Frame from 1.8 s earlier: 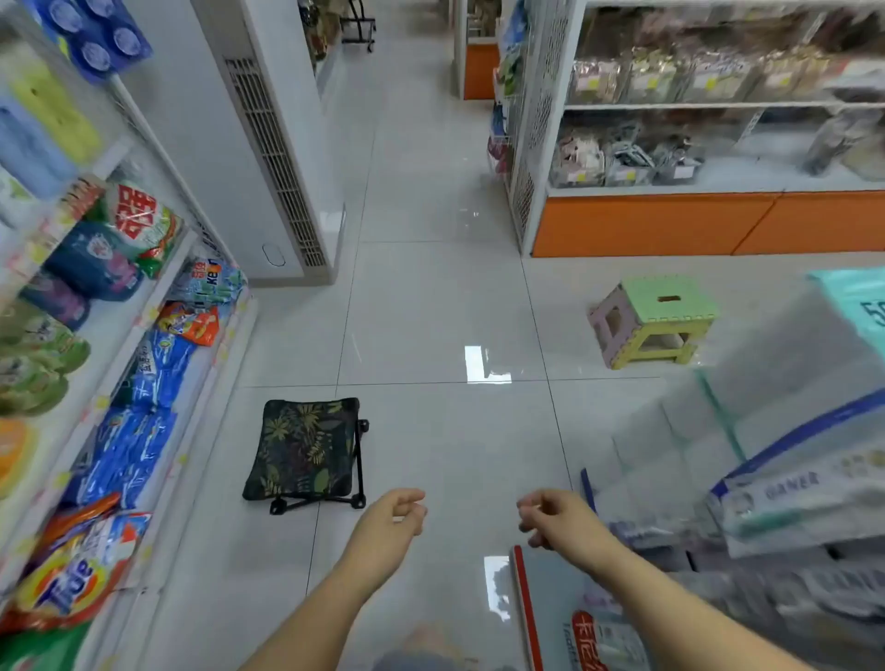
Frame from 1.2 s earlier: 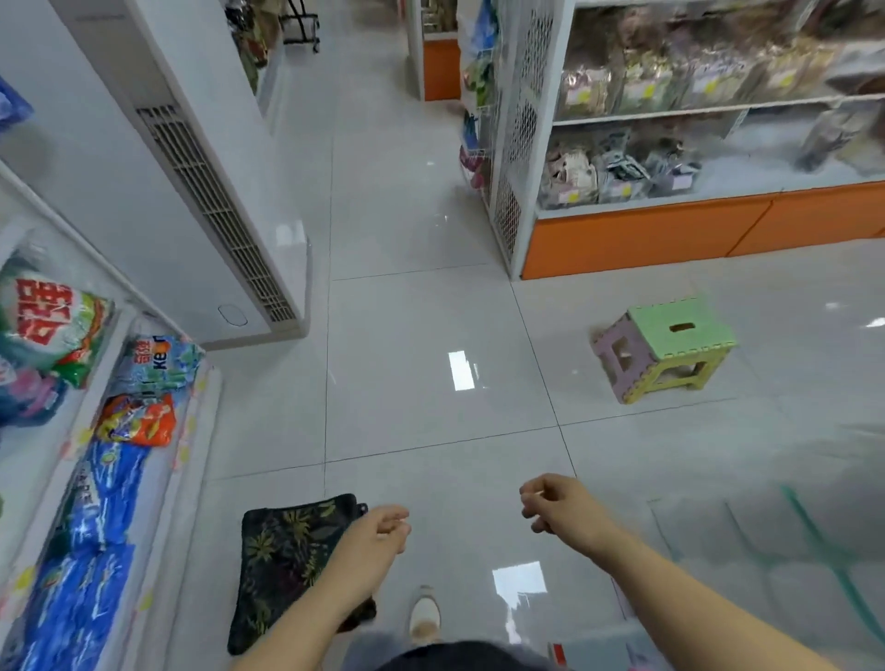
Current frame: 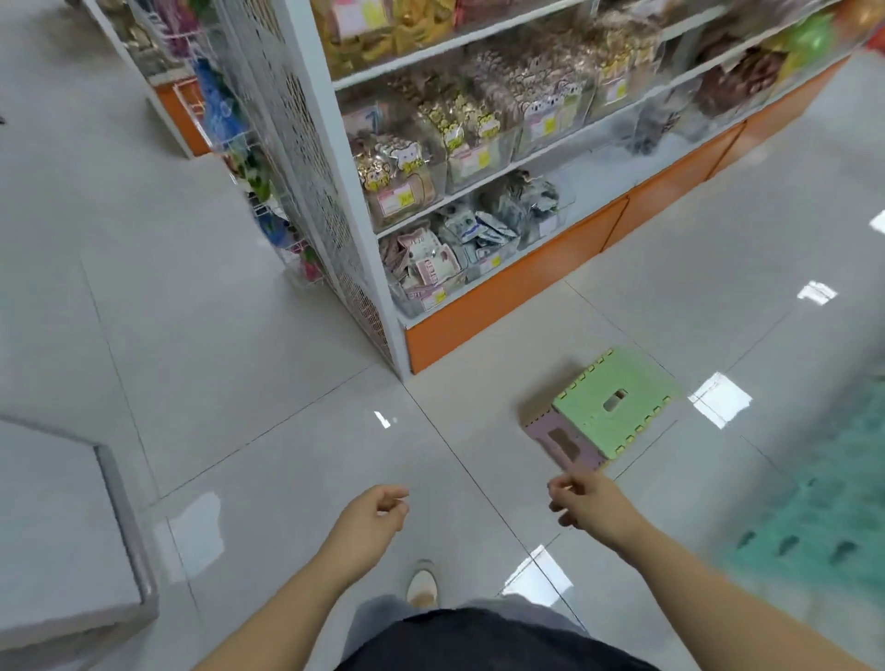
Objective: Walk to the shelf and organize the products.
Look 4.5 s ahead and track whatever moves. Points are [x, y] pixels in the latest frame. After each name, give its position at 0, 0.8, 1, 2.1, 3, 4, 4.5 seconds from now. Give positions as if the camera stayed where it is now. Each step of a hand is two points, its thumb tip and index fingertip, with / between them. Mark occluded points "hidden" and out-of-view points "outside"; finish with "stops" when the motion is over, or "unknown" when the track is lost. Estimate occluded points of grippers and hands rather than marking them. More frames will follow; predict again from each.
blue and white plum packet: hidden hidden hidden hidden [524, 209] [542, 219] [513, 213]
left hand: [402, 499]/[407, 487] [521, 233]/[526, 228] [523, 187]/[527, 185] [588, 106]/[587, 105] [521, 214]/[521, 208] [545, 227]/[537, 227] [517, 221]/[512, 219]
right hand: [552, 490]/[549, 496] [613, 213]/[606, 213] [607, 164]/[604, 159] [622, 88]/[616, 93] [523, 215]/[517, 206] [571, 190]/[568, 189] [545, 212]/[553, 208]

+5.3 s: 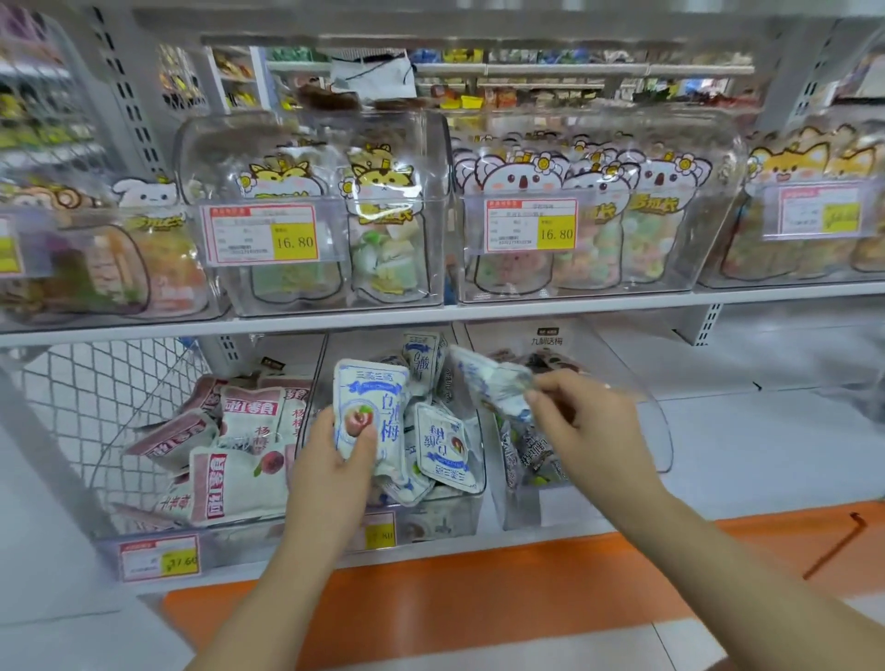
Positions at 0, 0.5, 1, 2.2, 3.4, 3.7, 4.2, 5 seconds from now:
blue and white plum packet: [371, 412] [282, 397] [223, 404] [392, 408] hidden hidden hidden hidden
blue and white plum packet: [494, 383] [430, 405] hidden hidden hidden hidden hidden hidden
clear dark plum packet: hidden hidden [336, 398] [519, 361] [553, 363] [590, 403] [579, 429] hidden
clear dark plum packet: hidden hidden hidden hidden [490, 374] [564, 427] [551, 450] hidden
left hand: [372, 424]/[373, 420] [287, 416]/[284, 390] [233, 420]/[220, 394] [384, 392]/[397, 360] [462, 368]/[474, 369] [555, 403]/[552, 413] [542, 444]/[553, 429] [372, 458]/[387, 437]
right hand: [531, 392]/[521, 392] [417, 422]/[410, 402] [335, 409]/[337, 390] [546, 381]/[542, 363] [584, 386]/[577, 367] [604, 420]/[585, 407] [565, 428]/[549, 410] [406, 475]/[404, 481]

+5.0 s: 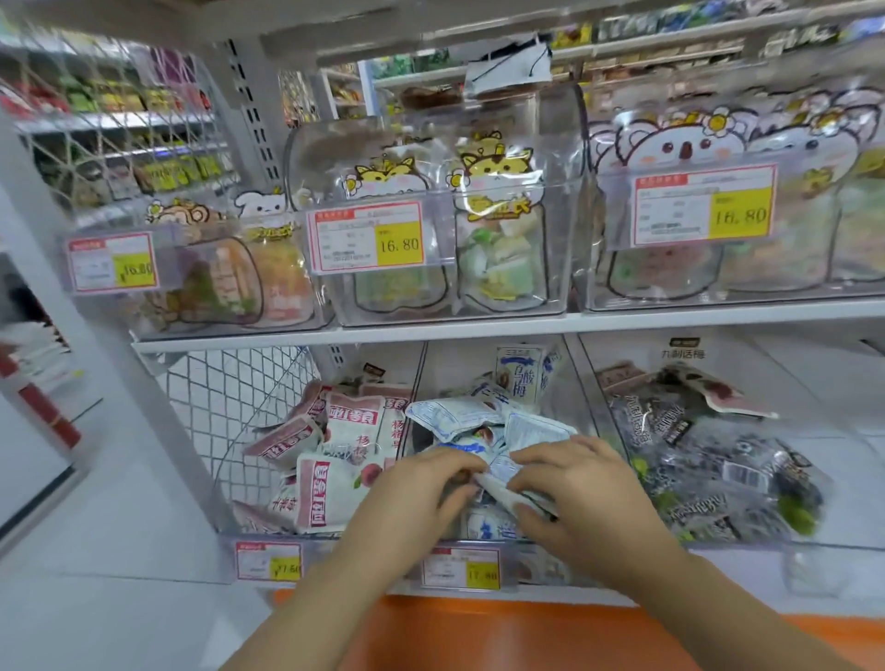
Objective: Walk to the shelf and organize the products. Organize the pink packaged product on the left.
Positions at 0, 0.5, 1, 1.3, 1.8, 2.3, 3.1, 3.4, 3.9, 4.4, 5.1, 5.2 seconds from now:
clear dark plum packet: hidden hidden [517, 478] [461, 404] [664, 424] [723, 454] [723, 454] [723, 454] [723, 454] hidden hidden hidden
pink and white bayberry packet: [622, 376] [622, 376] [622, 376] [622, 376] [622, 376] [635, 372] [644, 392] [629, 417] [606, 415] [573, 455] [366, 400] [332, 382]
pink and white bayberry packet: [722, 394] [722, 394] [722, 394] [722, 394] [722, 394] [722, 394] [722, 394] [701, 378] [701, 380] [621, 440] [416, 417] [371, 405]
left hand: [475, 485]/[491, 461] [469, 481]/[467, 470] [488, 467]/[491, 470] [413, 416]/[419, 413] [605, 412]/[605, 407] [646, 372]/[639, 368] [619, 368]/[624, 373] [591, 402]/[609, 406] [573, 407]/[585, 408] [577, 440]/[604, 433] [416, 424]/[398, 397] [376, 418]/[346, 385]
right hand: [516, 511]/[512, 516] [512, 522]/[511, 514] [565, 430]/[571, 444] [527, 453]/[529, 460] [679, 467]/[683, 405] [799, 465]/[767, 433] [742, 457]/[728, 427] [696, 405]/[708, 371] [753, 370]/[734, 372] [708, 483]/[681, 449] [516, 452]/[499, 412] [491, 449]/[476, 411]

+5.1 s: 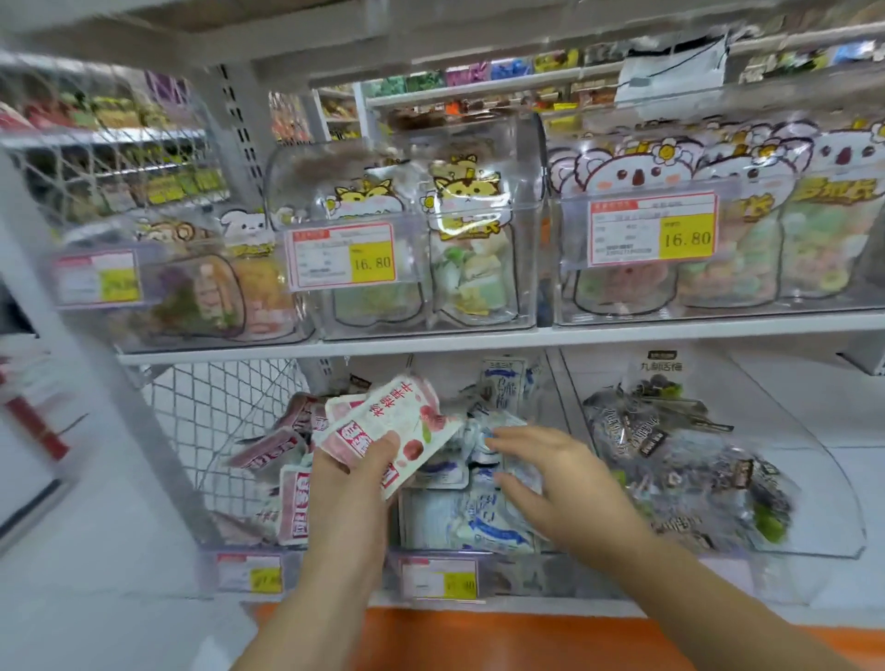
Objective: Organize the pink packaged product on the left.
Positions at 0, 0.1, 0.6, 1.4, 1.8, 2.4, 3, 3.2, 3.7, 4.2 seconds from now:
pink and white bayberry packet: [346, 412] [311, 395] hidden hidden hidden hidden hidden hidden hidden hidden
pink and white bayberry packet: [394, 429] [350, 417] [346, 452] [307, 424] [307, 424] [307, 424] hidden hidden hidden hidden
clear dark plum packet: hidden hidden hidden [336, 391] [321, 380] [342, 421] [334, 390] [316, 420] [202, 475] [149, 470]
pink and white bayberry packet: [296, 504] [296, 504] [296, 504] [296, 504] [296, 504] [296, 504] [322, 438] [333, 464] [239, 501] [326, 499]
left hand: [393, 435]/[376, 410] [354, 430]/[325, 397] [346, 478]/[351, 415] [347, 496]/[336, 415] [346, 474]/[339, 428] [319, 496]/[333, 446] [324, 452]/[319, 419] [336, 452]/[348, 432] [224, 482]/[215, 443] [169, 472]/[141, 446]
right hand: [490, 463]/[474, 424] [466, 460]/[454, 423] [407, 441]/[396, 412] [343, 385]/[347, 382] [351, 375]/[349, 381] [359, 496]/[336, 443] [353, 462]/[343, 401] [343, 463]/[334, 414] [237, 461]/[212, 441] [285, 508]/[293, 453]

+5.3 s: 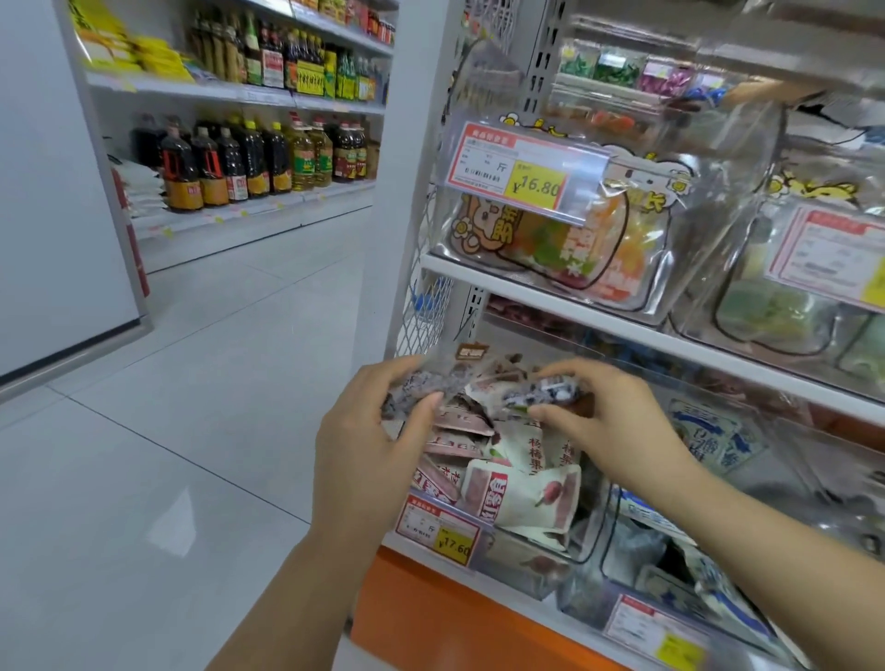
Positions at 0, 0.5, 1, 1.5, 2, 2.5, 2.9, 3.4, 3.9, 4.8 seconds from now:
clear dark plum packet: [422, 387] [783, 571] outside outside hidden hidden hidden hidden hidden hidden
clear dark plum packet: [539, 393] [860, 611] outside outside outside outside outside outside outside hidden
blue and white plum packet: hidden hidden hidden hidden hidden outside outside [856, 535] [798, 513] hidden
pink and white bayberry packet: [520, 498] [520, 498] [520, 498] [520, 498] [520, 498] [520, 498] [520, 498] [520, 498] [520, 498] [499, 490]
left hand: [436, 393]/[432, 355] [800, 574]/[782, 522] outside outside outside outside outside [806, 475]/[828, 491] [691, 498]/[732, 497] [437, 433]/[458, 425]
right hand: [524, 406]/[527, 367] outside outside outside outside outside outside outside [791, 528]/[820, 504] [501, 491]/[488, 454]

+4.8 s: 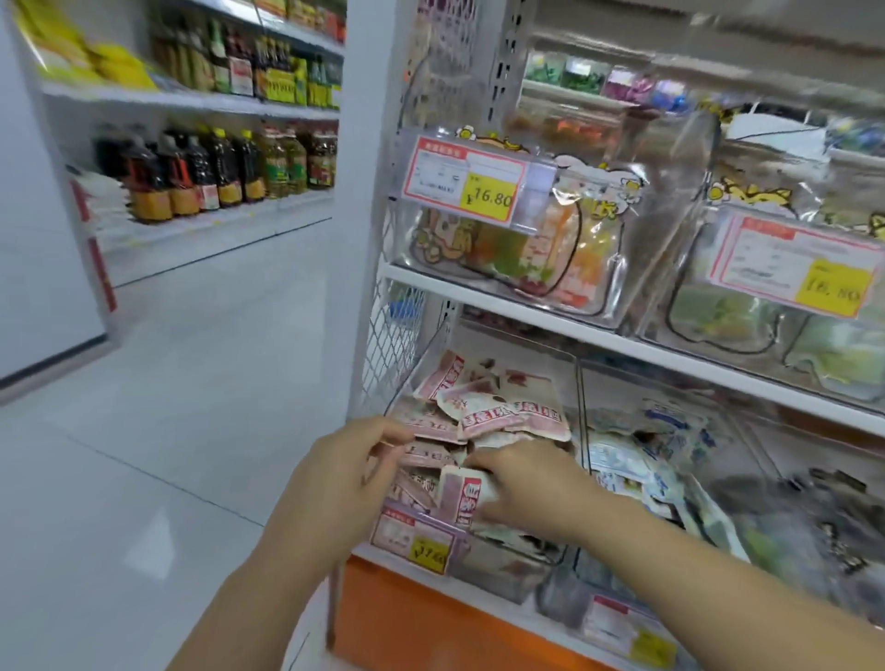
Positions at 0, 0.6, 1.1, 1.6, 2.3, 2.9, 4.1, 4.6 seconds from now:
pink and white bayberry packet: [470, 497] [455, 397] [377, 417] [303, 405] [334, 421] [332, 417] [378, 464] [405, 488]
pink and white bayberry packet: hidden hidden hidden [398, 481] [416, 474] [434, 452] [396, 418] [410, 464]
left hand: [405, 443]/[425, 434] [415, 420]/[426, 402] [403, 422]/[400, 398] [309, 416]/[310, 395] [323, 420]/[318, 405] [320, 403]/[322, 390] [379, 426]/[386, 400] [385, 438]/[407, 407]
right hand: [472, 497]/[460, 460] [450, 393]/[449, 378] [429, 411]/[389, 396] [393, 470]/[393, 453] [424, 432]/[422, 415] [441, 415]/[422, 404] [400, 441]/[397, 365] [401, 478]/[419, 469]

